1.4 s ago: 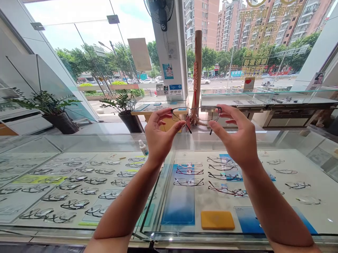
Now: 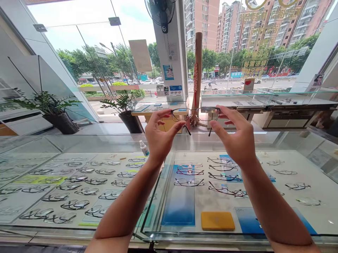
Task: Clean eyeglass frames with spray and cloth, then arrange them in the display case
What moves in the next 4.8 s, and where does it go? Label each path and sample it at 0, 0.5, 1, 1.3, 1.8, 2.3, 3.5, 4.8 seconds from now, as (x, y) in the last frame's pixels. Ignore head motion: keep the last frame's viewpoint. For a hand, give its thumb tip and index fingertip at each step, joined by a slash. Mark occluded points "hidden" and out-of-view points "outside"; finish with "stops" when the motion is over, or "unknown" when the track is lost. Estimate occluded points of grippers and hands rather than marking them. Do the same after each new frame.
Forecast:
left hand: (186, 121)/(172, 111) (186, 121)/(171, 111) (187, 121)/(171, 112) (188, 122)/(170, 111) (184, 121)/(169, 107) (185, 125)/(166, 109) (188, 128)/(165, 112) (188, 129)/(170, 108)
right hand: (211, 122)/(214, 107) (211, 122)/(212, 107) (211, 123)/(210, 109) (211, 123)/(210, 108) (211, 121)/(211, 104) (208, 121)/(211, 103) (219, 116)/(216, 107) (220, 117)/(215, 115)

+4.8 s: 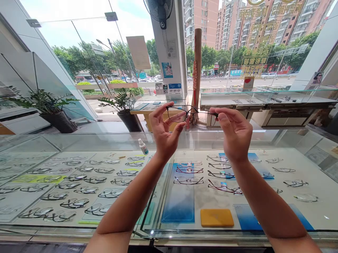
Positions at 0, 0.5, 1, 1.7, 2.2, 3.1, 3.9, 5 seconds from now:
black thin-framed eyeglasses: (191, 115) (193, 116) (193, 119) (203, 129) (195, 122) (194, 151) (194, 156) (193, 156)
left hand: (186, 127)/(168, 106) (189, 127)/(172, 107) (192, 129)/(176, 108) (198, 131)/(186, 112) (203, 128)/(197, 131) (189, 151)/(190, 152) (194, 151)/(191, 150) (190, 233)/(190, 240)
right hand: (219, 115)/(214, 113) (220, 115)/(216, 113) (219, 115)/(215, 112) (206, 128)/(206, 131) (199, 128)/(193, 128) (211, 119)/(221, 137) (208, 130)/(238, 146) (301, 244)/outside

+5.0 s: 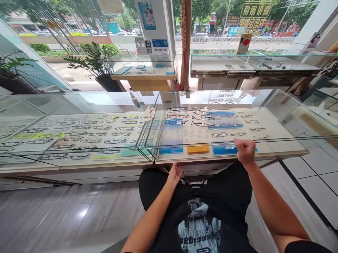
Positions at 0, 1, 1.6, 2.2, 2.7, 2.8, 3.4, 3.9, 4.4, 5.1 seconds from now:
dark red eyeglasses: (203, 124) (201, 124) (202, 121) (196, 164) (196, 136) stops
dark thin-rimmed eyeglasses: (203, 118) (201, 118) (201, 117) (195, 160) (196, 134) (196, 132) (195, 134) (195, 136) (195, 134) (196, 132)
white wooden drawer: (196, 162) (198, 168) (200, 175) stops
glass display case door: (211, 149) (202, 164) stops
left hand: (177, 160)/(177, 164) (175, 180)/(176, 180) (175, 190)/(176, 190) (176, 191)/(177, 190) (176, 192)/(176, 192) (176, 192)/(176, 192) (176, 191)/(175, 193) (175, 190)/(175, 196) (176, 191)/(175, 197) (176, 192)/(175, 191)
right hand: (234, 138)/(246, 151) (202, 123)/(204, 123) (204, 122)/(205, 123) (201, 164)/(203, 162) (198, 137)/(198, 138) (197, 135)/(198, 136) (196, 137)/(196, 138) (195, 138)/(196, 139) unknown

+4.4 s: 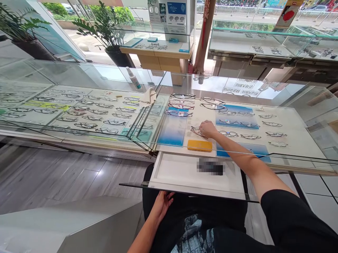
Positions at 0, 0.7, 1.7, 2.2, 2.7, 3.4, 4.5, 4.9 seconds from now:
left hand: (169, 185)/(167, 189) (169, 185)/(169, 184) (169, 185)/(168, 188) (168, 184)/(168, 187) (169, 185)/(168, 188) (168, 184)/(168, 186) (168, 185)/(168, 185) (168, 183)/(169, 183)

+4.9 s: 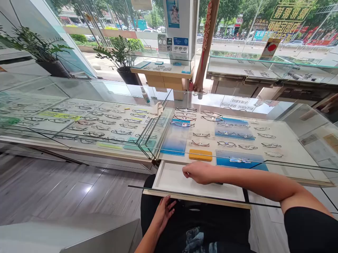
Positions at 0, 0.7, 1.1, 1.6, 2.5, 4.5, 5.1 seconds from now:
thin metal eyeglasses: (212, 118) (211, 117) (211, 117) (196, 169) (198, 134) (203, 128) (203, 128)
thin metal eyeglasses: (212, 114) (211, 113) (211, 113) (197, 164) (199, 131) (203, 122) (203, 122)
right hand: (191, 176)/(188, 179) (213, 119)/(213, 119) (214, 117)/(212, 119) (206, 169)/(204, 172) (200, 134)/(198, 135) (204, 124)/(202, 125) (193, 126)/(191, 125)

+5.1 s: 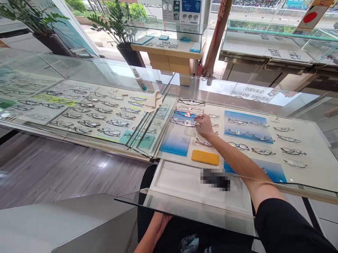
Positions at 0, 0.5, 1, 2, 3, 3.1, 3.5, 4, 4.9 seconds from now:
purple-toned eyeglasses with tag: (185, 123) (185, 123) (186, 124) (190, 179) (180, 146) (179, 146) (179, 149) (180, 151) (177, 152)
reddish thin-framed eyeglasses: (188, 115) (188, 115) (191, 116) (189, 164) (180, 140) (180, 140) (180, 143) (180, 144) (182, 137)
left hand: (171, 199)/(173, 198) outside (186, 124)/(188, 120) (179, 167)/(178, 170) (176, 143)/(176, 144) (174, 145)/(175, 145) (173, 148)/(173, 149) (174, 149)/(173, 148) (176, 138)/(182, 136)
right hand: (199, 121)/(197, 119) (177, 183)/(173, 184) (251, 132)/(252, 126) (253, 131)/(251, 127) stops

